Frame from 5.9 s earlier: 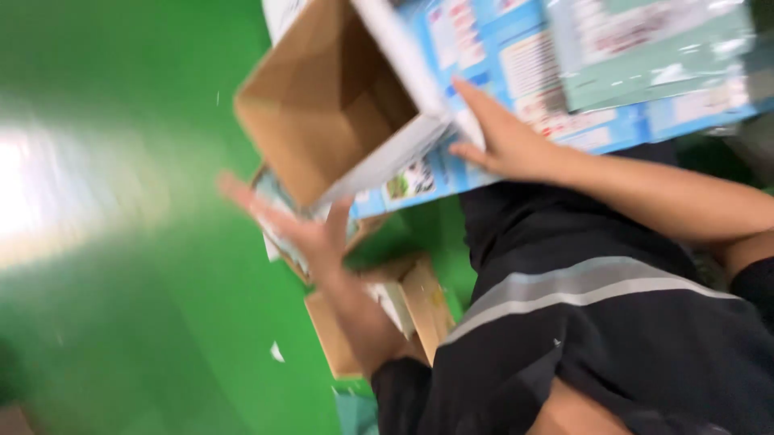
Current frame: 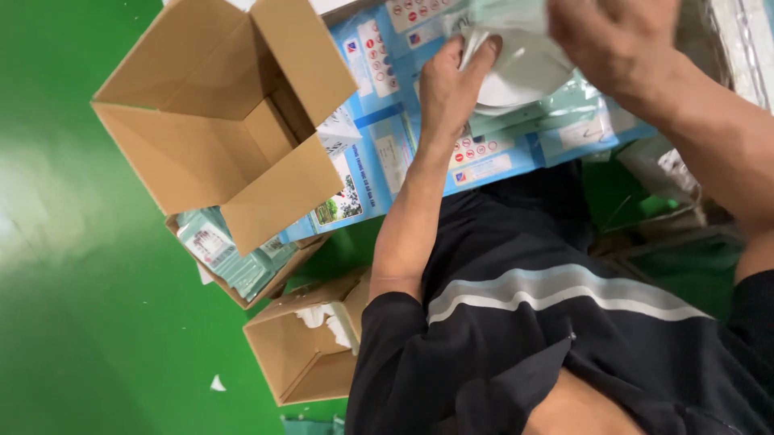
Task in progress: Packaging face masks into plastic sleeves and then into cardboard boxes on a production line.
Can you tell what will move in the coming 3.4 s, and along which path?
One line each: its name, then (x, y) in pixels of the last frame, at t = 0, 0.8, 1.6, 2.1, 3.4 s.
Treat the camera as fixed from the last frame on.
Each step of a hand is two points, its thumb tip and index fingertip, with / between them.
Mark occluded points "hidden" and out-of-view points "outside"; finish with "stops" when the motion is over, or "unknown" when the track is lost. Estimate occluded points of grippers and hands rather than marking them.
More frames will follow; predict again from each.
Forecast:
green plastic pouch with masks: (520, 58) outside outside (596, 146) (551, 168)
left hand: (492, 41)/(487, 44) (522, 68)/(521, 42) (483, 54)/(515, 39) (578, 161)/(582, 138) (498, 169)/(488, 151)
right hand: (577, 12)/(561, 9) (633, 13)/outside (542, 79)/(534, 41) (603, 142)/(618, 112) (609, 149)/(608, 157)

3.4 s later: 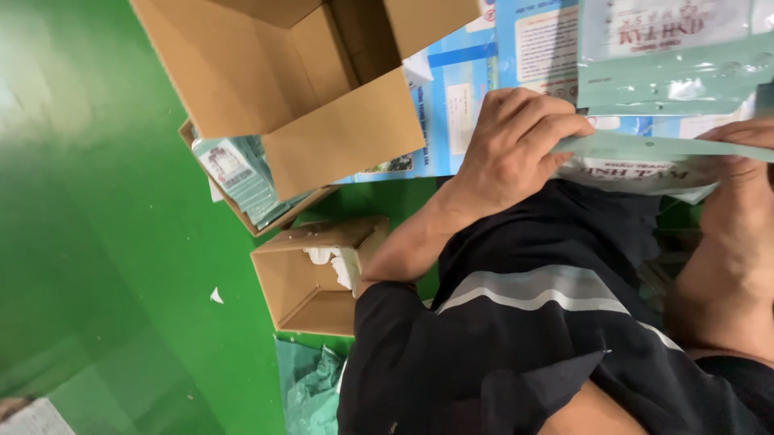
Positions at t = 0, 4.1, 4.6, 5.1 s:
green plastic pouch with masks: (647, 164) outside stops
green plastic mask pouch: (671, 48) (671, 48) (671, 48) outside
stack of white masks: hidden outside (591, 12) (577, 7)
left hand: (587, 152)/(586, 127) outside (561, 36)/(566, 9) (555, 39)/outside

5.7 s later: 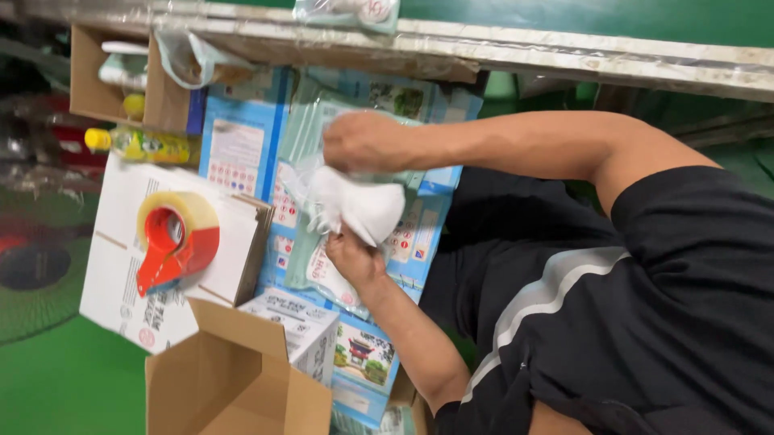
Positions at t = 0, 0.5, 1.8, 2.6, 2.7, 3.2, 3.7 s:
green plastic mask pouch: (339, 151) (302, 186) (352, 201) (325, 267) (333, 267) (343, 279) (358, 264)
stack of white masks: (354, 205) (382, 229) (372, 162) hidden hidden hidden hidden
left hand: (343, 220)/(343, 206) (362, 228)/(344, 222) (364, 228)/(367, 217) (355, 251)/(308, 256) (366, 243)/(342, 243) (387, 252)/(368, 250) (374, 252)/(362, 253)
right hand: (343, 177)/(347, 168) (360, 175)/(341, 123) (390, 222)/(380, 202) (389, 221)/(379, 211) (380, 232)/(368, 223) (398, 244)/(380, 243) (415, 208)/(407, 204)

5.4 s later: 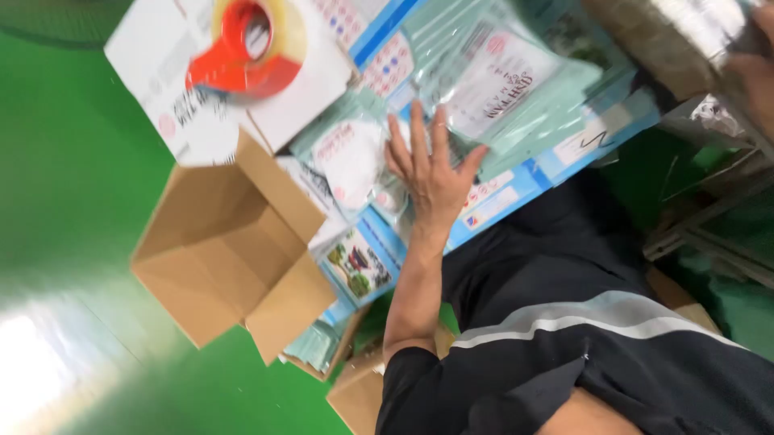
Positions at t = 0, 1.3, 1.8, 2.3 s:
green plastic mask pouch: (397, 193) (408, 126) stops
left hand: (484, 147)/(441, 109) outside unknown

